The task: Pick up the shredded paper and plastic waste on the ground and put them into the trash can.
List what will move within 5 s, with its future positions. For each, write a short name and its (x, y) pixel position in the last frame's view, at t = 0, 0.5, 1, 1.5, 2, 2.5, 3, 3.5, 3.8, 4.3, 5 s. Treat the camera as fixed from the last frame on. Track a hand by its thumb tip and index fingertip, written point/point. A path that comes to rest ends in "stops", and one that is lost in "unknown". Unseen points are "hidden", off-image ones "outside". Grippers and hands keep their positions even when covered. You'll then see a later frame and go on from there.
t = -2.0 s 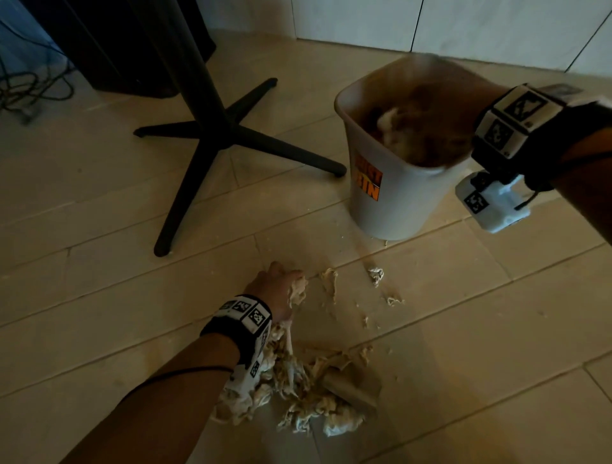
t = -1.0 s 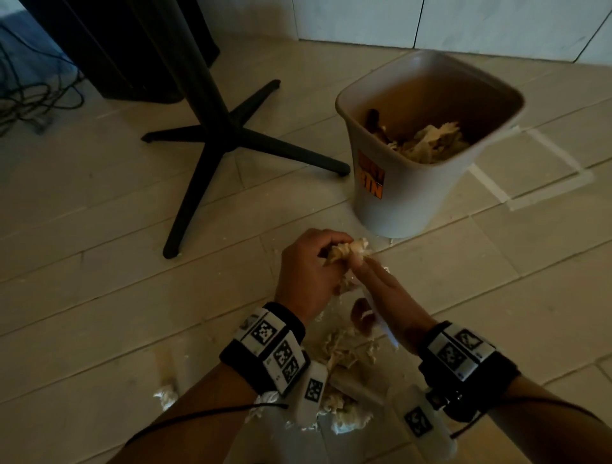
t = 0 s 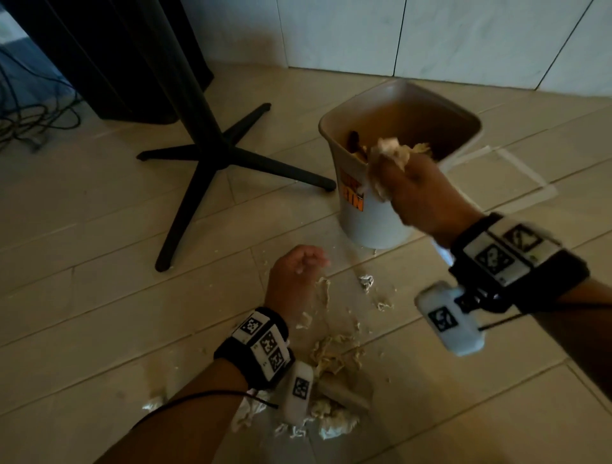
paper scraps with white plastic strip: (390, 157) (386, 118) (391, 139) (395, 161) stops
bunch of shredded beige paper: (327, 359) (327, 359) (327, 359) (327, 359) (327, 359) (314, 354) (305, 359) (326, 341) (351, 329) (366, 314) (385, 311)
left hand: (323, 260)/(325, 258) (323, 301)/(330, 277) (335, 284)/(343, 285) (358, 306)/(379, 288) (307, 311)/(308, 295) (303, 336)/(302, 304) (289, 364)/(295, 323) (312, 340)/(320, 325) (348, 318)/(357, 303) (371, 330)/(375, 299) (232, 369)/(233, 356)
right hand: (377, 157)/(367, 176) (374, 133)/(387, 119) (373, 135)/(370, 117) (407, 212)/(395, 210) (360, 319)/(361, 300) (338, 370)/(341, 334) (335, 372)/(328, 336) (336, 289)/(329, 287) (348, 280)/(318, 311) (362, 274)/(354, 299) (372, 302)/(381, 290)

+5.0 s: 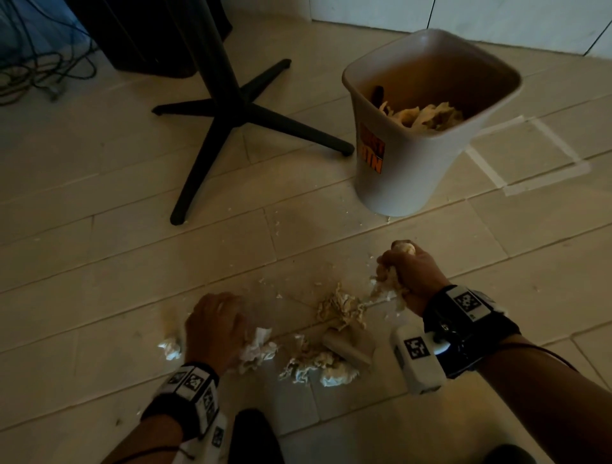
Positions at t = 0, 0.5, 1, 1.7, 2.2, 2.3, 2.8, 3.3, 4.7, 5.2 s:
bunch of shredded beige paper: (394, 273) (397, 219) (433, 55) (416, 114) (416, 114) (416, 114) (416, 114) (416, 114) hidden hidden
clump of white and beige paper shreds: (304, 366) (304, 366) (296, 355) (300, 321) (368, 296) (373, 297) (389, 308) (387, 300) (419, 111) (419, 111)
brown cardboard tube: (348, 346) (348, 346) (348, 346) (348, 346) (348, 346) (348, 346) (348, 346) (341, 345) (353, 353) (348, 361)
small white paper ball: (170, 348) (222, 342) hidden hidden hidden hidden hidden hidden hidden hidden
left hand: (241, 317)/(243, 307) (289, 336)/(267, 309) (288, 330)/(293, 328) (300, 295)/(302, 290) (368, 280)/(370, 272) (374, 296)/(378, 283) (339, 349)/(328, 297) (323, 337)/(333, 327) unknown
right hand: (382, 263)/(392, 252) (367, 169)/(370, 192) (420, 32)/(426, 5) (386, 187)/(376, 181) (375, 250)/(334, 276) (366, 254)/(337, 280) (384, 260)/(400, 274) (407, 289)/(413, 280) unknown

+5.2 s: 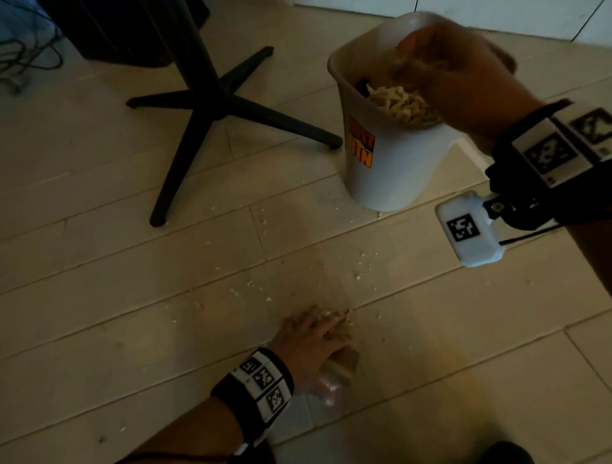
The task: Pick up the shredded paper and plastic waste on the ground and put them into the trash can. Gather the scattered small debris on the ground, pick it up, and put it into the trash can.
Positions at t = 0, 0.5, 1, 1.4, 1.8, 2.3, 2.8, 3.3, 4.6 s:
brown cardboard tube: (342, 362) (327, 349) (365, 274) (388, 272) (413, 209) (421, 4) (392, 99) stops
left hand: (333, 399)/(351, 340) (317, 355)/(333, 335) (370, 283)/(366, 266) (387, 311)/(374, 275) (326, 291)/(334, 286) (304, 303)/(307, 302) (284, 280)/(289, 276) (273, 230)/(256, 209) (311, 241)/(297, 218)
right hand: (396, 64)/(400, 50) (373, 203)/(364, 192) (332, 281)/(331, 272) (363, 275)/(357, 281) (384, 200)/(390, 235) (383, 11)/(408, 43) (389, 66)/(421, 7) (358, 233)/(351, 221) (347, 257)/(350, 239)

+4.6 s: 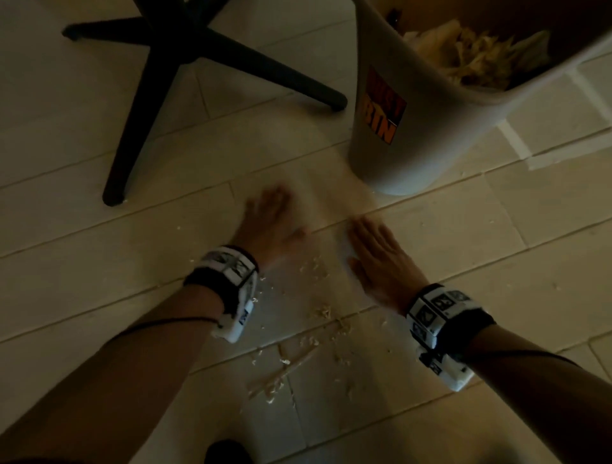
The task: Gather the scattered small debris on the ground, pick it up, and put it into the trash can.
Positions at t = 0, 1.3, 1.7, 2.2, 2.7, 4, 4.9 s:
small debris with thin wooden stick: (301, 354) (301, 354) (308, 354) (338, 353) (323, 340) (329, 352) (334, 377)
left hand: (305, 232)/(288, 199) (240, 299)/(202, 280) (299, 305)/(283, 266) (341, 341)/(349, 310) (325, 355)/(311, 317) (316, 388)/(322, 344) (313, 348)/(331, 307)
right hand: (350, 255)/(352, 229) (376, 335)/(381, 296) (378, 341)/(379, 302) (355, 325)/(337, 297) (348, 347)/(336, 316) (361, 394)/(350, 365) (373, 346)/(367, 311)

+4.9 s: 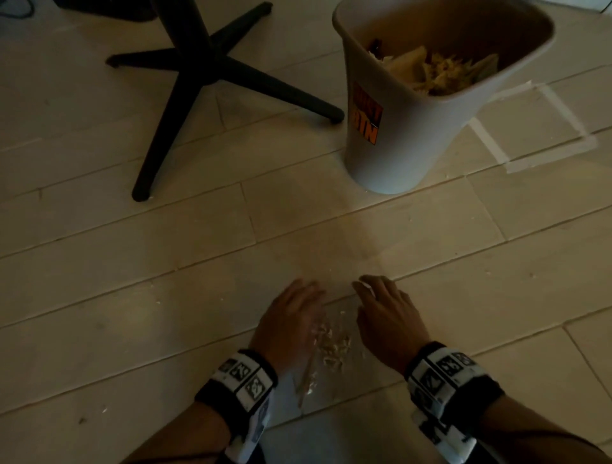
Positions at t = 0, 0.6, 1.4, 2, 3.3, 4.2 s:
small debris with thin wooden stick: (327, 349) (326, 348) (331, 356) (358, 219) (447, 72) (447, 72)
left hand: (309, 323)/(326, 288) (320, 348)/(312, 304) (330, 354)/(338, 344) (358, 227)/(359, 214) (391, 44)/outside (286, 366)/(308, 310)
right hand: (363, 324)/(359, 294) (339, 390)/(354, 324) (339, 376)/(334, 365) (365, 222)/(363, 224) (499, 11)/outside (357, 347)/(352, 327)

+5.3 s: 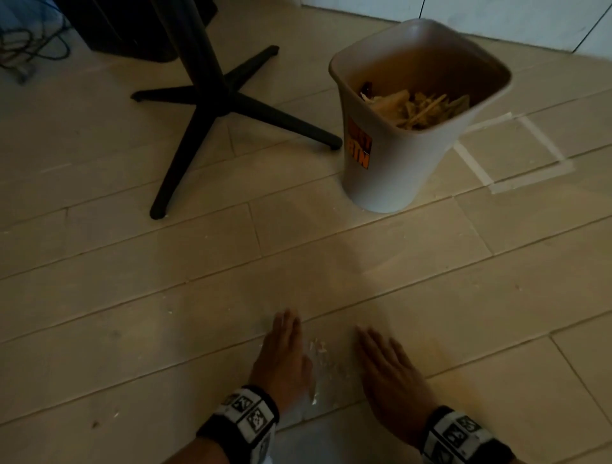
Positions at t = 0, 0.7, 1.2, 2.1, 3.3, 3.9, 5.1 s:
tiny paper crumbs: (318, 365) (322, 367) (324, 372) (332, 370) (333, 372) (370, 346) (397, 342)
left hand: (305, 349)/(297, 309) (319, 407)/(314, 359) (304, 376)/(303, 344) (322, 354)/(327, 356) (332, 391)/(324, 343) (341, 391)/(354, 367) (320, 327)/(324, 324)
right hand: (367, 367)/(361, 348) (360, 389)/(351, 361) (375, 379)/(364, 356) (362, 401)/(352, 383) (343, 373)/(343, 340) (395, 353)/(366, 334) (381, 344)/(378, 333)

